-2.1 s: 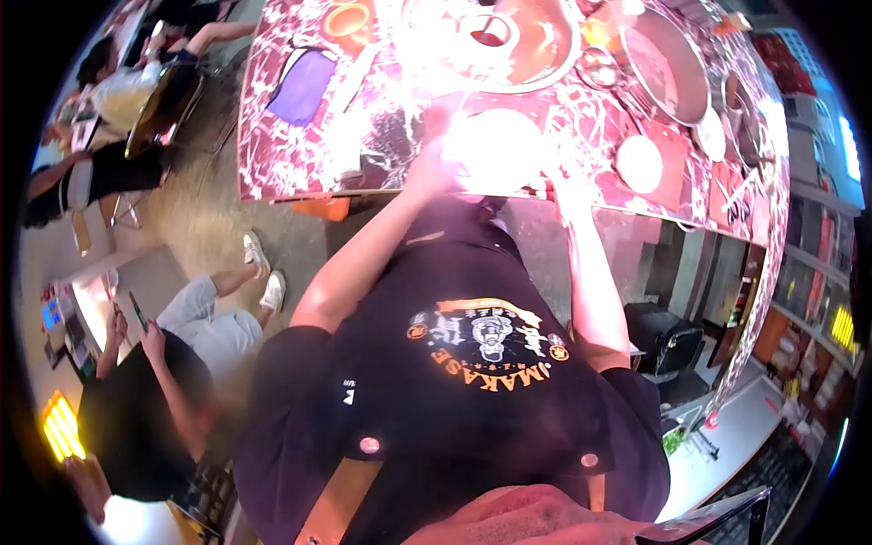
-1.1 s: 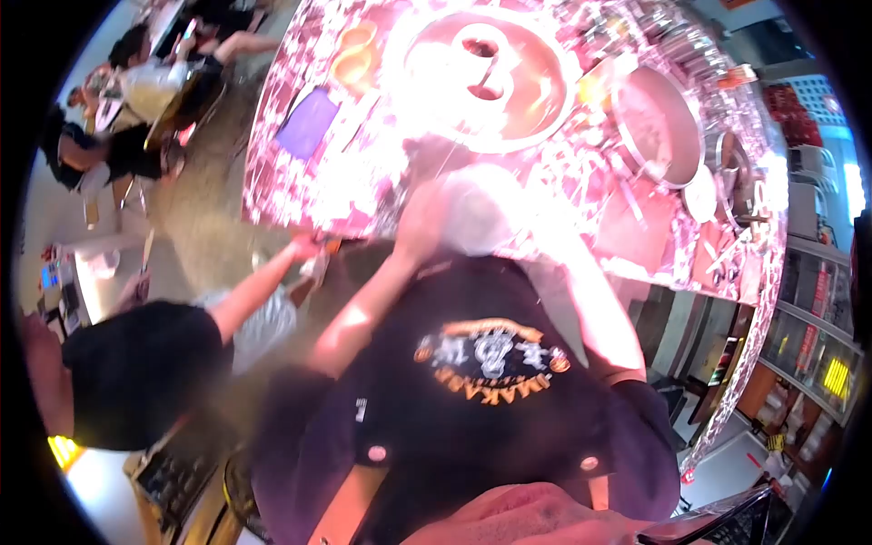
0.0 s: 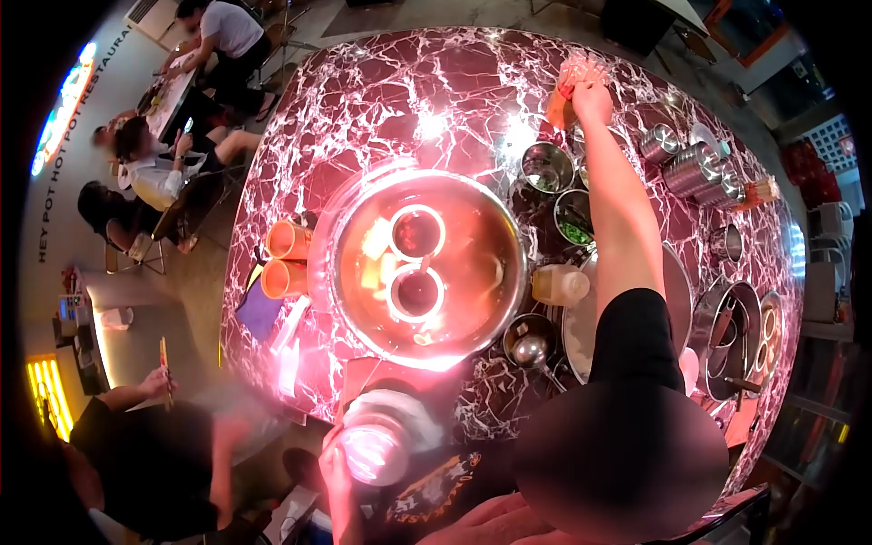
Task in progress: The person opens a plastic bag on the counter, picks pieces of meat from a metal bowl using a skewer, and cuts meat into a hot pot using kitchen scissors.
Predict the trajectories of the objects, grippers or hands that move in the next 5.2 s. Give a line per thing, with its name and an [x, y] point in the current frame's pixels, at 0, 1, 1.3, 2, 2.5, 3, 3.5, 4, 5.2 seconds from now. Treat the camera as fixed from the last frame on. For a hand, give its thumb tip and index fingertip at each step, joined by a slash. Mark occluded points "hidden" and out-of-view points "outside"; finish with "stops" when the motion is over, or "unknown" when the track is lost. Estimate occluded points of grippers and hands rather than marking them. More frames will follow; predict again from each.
white plastic bag: [395, 420] [398, 412] [398, 412] [397, 408] [390, 411] [384, 437] [389, 432] [372, 433] [353, 488]
left hand: [339, 447]/[347, 431] [357, 411]/[357, 388] [357, 394]/[357, 386] [348, 396]/[354, 394] [333, 438]/[332, 438] [355, 463]/[351, 440] [353, 462]/[349, 440] [353, 462]/[352, 440] [306, 505]/[290, 493]
right hand: [578, 78]/[588, 86] [363, 391]/[363, 379] [317, 410]/[318, 400] [388, 385]/[398, 369] [435, 446]/[442, 444] [413, 466]/[417, 461] [413, 459]/[415, 452] [367, 479]/[373, 477] [374, 532]/[382, 520]

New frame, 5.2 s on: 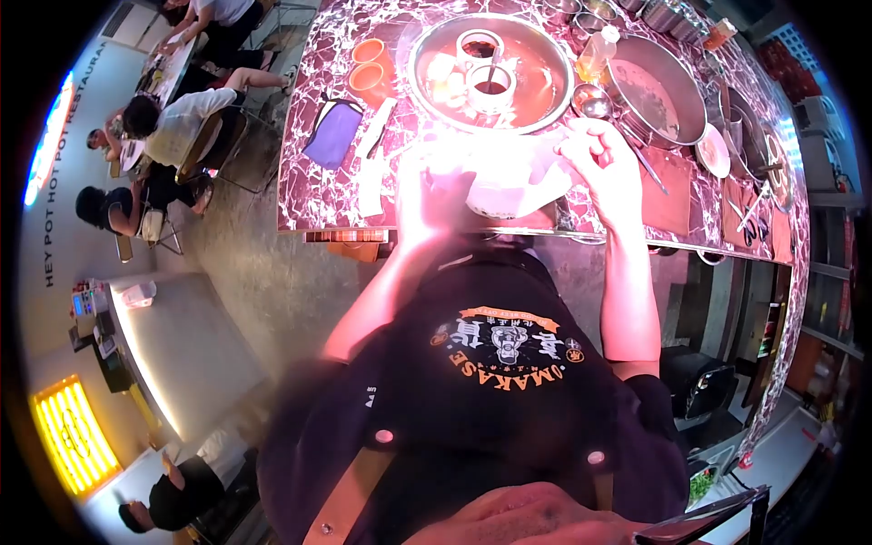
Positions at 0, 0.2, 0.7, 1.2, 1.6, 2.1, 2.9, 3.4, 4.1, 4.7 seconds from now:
white plastic bag: [507, 177] [499, 177] [506, 178] [530, 198] [540, 188] [535, 200] [515, 178] [500, 177] [451, 176] [504, 166]
left hand: [468, 173]/[450, 149] [477, 172]/[479, 163] [487, 170]/[486, 148] [524, 164]/[534, 167] [509, 174]/[518, 166] [517, 175]/[518, 170] [480, 192]/[478, 187] [441, 175]/[438, 174] [509, 177]/[511, 168] [485, 197]/[483, 186]
right hand: [570, 148]/[572, 126] [567, 143]/[570, 121] [568, 136]/[569, 125] [536, 152]/[528, 142] [517, 203]/[525, 193] [523, 155]/[512, 161] [536, 163]/[542, 155] [560, 148]/[569, 147] [520, 176]/[507, 149] [540, 155]/[532, 147]

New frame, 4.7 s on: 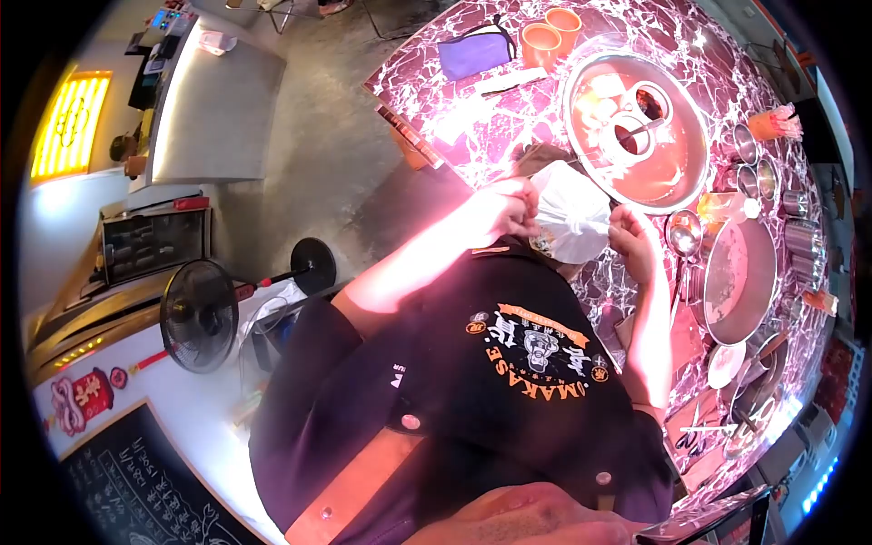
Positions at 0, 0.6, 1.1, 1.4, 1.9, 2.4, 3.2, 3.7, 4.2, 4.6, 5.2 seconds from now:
white plastic bag: [568, 214] [568, 213] [548, 185] [548, 185] [548, 185] [548, 185] [548, 185] [577, 237] [577, 235] [569, 237] [565, 229]
white stapler: [511, 80] [511, 80] [511, 80] [520, 77] [511, 112] [543, 285] [595, 323] [605, 313] [603, 280] [604, 269] [602, 265]
paper receipt: [461, 120] [461, 120] [462, 128] [478, 109] [480, 119] [470, 118] [475, 124] [562, 206] hidden hidden hidden
left hand: [532, 220]/[539, 211] [514, 197]/[523, 196] [486, 102]/[471, 92] [476, 110]/[473, 86] [477, 105]/[483, 90] [481, 109]/[479, 89] [474, 111]/[475, 109] [593, 225]/[591, 219] [591, 255]/[603, 248] [594, 230]/[606, 222] [597, 213]/[607, 209]
right hand: [604, 232]/[605, 220] [614, 235]/[623, 249] [546, 115]/[556, 116] [495, 67]/[495, 91] [485, 115]/[482, 123] [505, 283]/[510, 289] [567, 333]/[569, 337] [578, 328]/[599, 320] [603, 314]/[626, 294] [612, 307]/[632, 281] [614, 290]/[628, 277]

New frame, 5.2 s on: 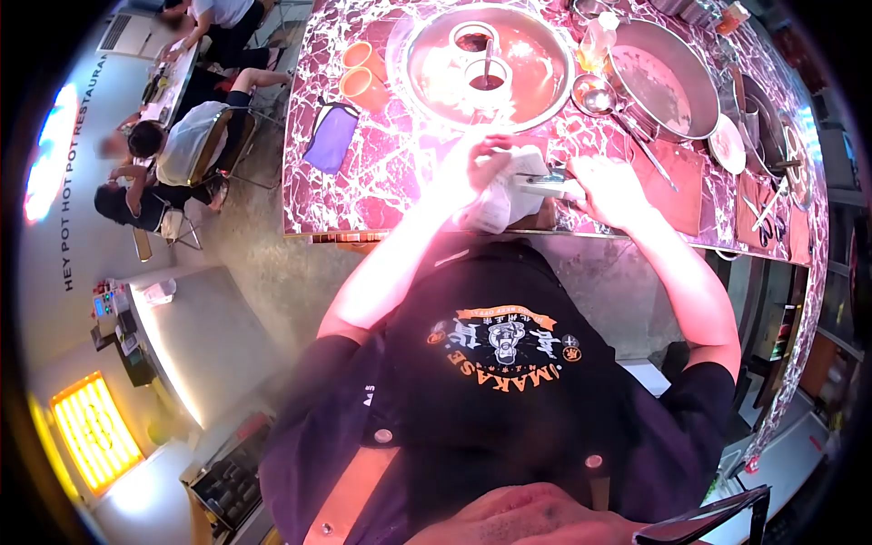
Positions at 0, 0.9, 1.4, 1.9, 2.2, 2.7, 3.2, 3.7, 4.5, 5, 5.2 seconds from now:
white plastic bag: [501, 191] [456, 182] [253, 155] [305, 57] [327, 34] stops
white stapler: [550, 185] [583, 191] [384, 148] [379, 136] stops
left hand: [501, 155]/[506, 144] [402, 161]/[408, 173] [199, 106]/[205, 113] [255, 28]/[254, 36] [280, 4]/[285, 9] [654, 244]/[652, 242] [723, 312]/[723, 308] [767, 241]/[764, 238] [729, 237]/[728, 237] [697, 289]/[694, 287] [701, 272]/[699, 271]
right hand: [577, 192]/[575, 171] [572, 215]/[582, 185] [375, 169]/[390, 148] [493, 274]/[504, 265] [511, 362]/[510, 364] [617, 377]/[619, 374] [644, 378]/[642, 378] [787, 268]/[785, 270] [807, 148]/[805, 147] [736, 105]/[734, 106] [744, 108]/[742, 110]

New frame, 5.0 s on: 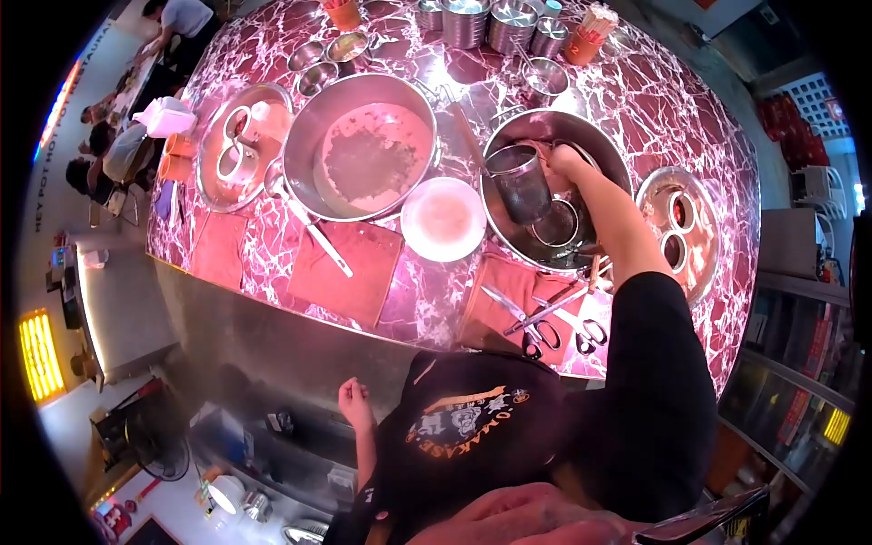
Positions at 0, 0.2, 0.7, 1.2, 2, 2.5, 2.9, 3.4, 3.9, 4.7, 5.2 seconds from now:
thin metal skewer: hidden [553, 159] [584, 154] [683, 276] [673, 301] [678, 303] [671, 301] [672, 300] [675, 302] [669, 306] [665, 309]
large piece of meat: [537, 153] [535, 144] [552, 127] [651, 212] [637, 251] [638, 253] [634, 247] [627, 236] [632, 246] [643, 263] [643, 270]
black-handled kitchen scissors: [685, 349] [685, 349] [685, 349] [685, 349] [686, 339] [685, 340] [705, 327] [710, 324] [709, 326] [681, 327] [715, 333]
left hand: [354, 382]/[355, 379] [365, 368]/[366, 365] [390, 340]/[391, 335] [638, 334]/[641, 323] [665, 316]/[666, 313] [666, 323]/[668, 319] [660, 320]/[660, 313] [660, 320]/[663, 314] [663, 322]/[663, 318] [658, 317]/[657, 317] [654, 326]/[653, 326]
right hand: [543, 160]/[546, 162] [555, 164]/[553, 167] [594, 172]/[589, 174] [677, 300]/[675, 294] [684, 358]/[693, 351] [686, 359]/[691, 348] [708, 335]/[705, 335] [711, 344]/[712, 331] [708, 341]/[708, 325] [678, 346]/[683, 336] [715, 347]/[716, 340]

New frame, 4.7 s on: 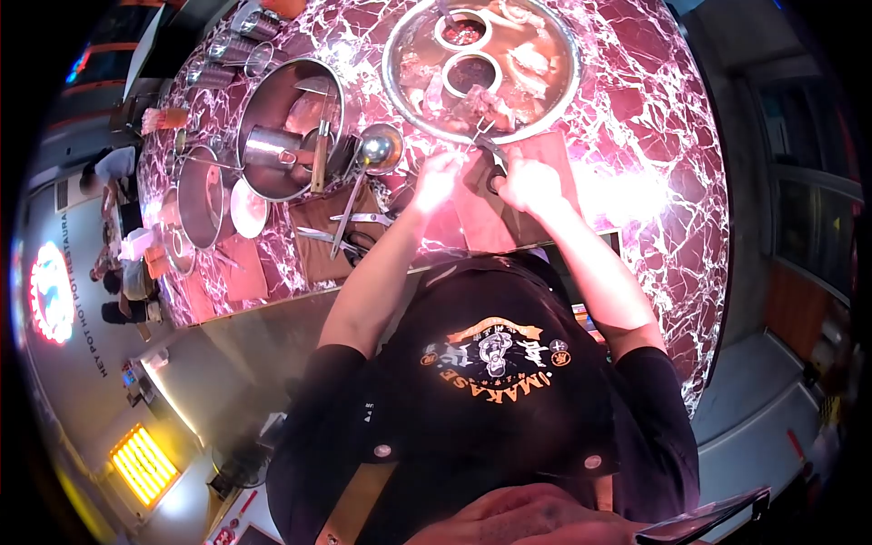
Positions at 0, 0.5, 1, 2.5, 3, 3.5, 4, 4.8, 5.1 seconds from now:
black-handled kitchen scissors: [493, 153] [558, 127] [570, 139] [486, 209] hidden hidden hidden hidden hidden
metal bowl of meat: hidden hidden hidden [290, 293] [302, 280] [319, 291] [339, 306] stops
thin metal skewer: hidden hidden hidden hidden hidden hidden [332, 349] [350, 320] [359, 316]
left hand: [461, 159]/[468, 160] [479, 170]/[485, 171] [445, 155]/[450, 149] [329, 328]/[331, 325] [313, 276]/[315, 274] [328, 319]/[332, 317] [338, 352]/[341, 351] [354, 326]/[356, 321] [357, 324]/[361, 320]
right hand: [499, 180]/[519, 162] [573, 149]/[588, 138] [586, 161]/[590, 139] [492, 244]/[502, 228] [495, 341]/[500, 334] [508, 335]/[510, 331] [452, 320]/[459, 314] [466, 322]/[473, 319] [470, 320]/[476, 316]

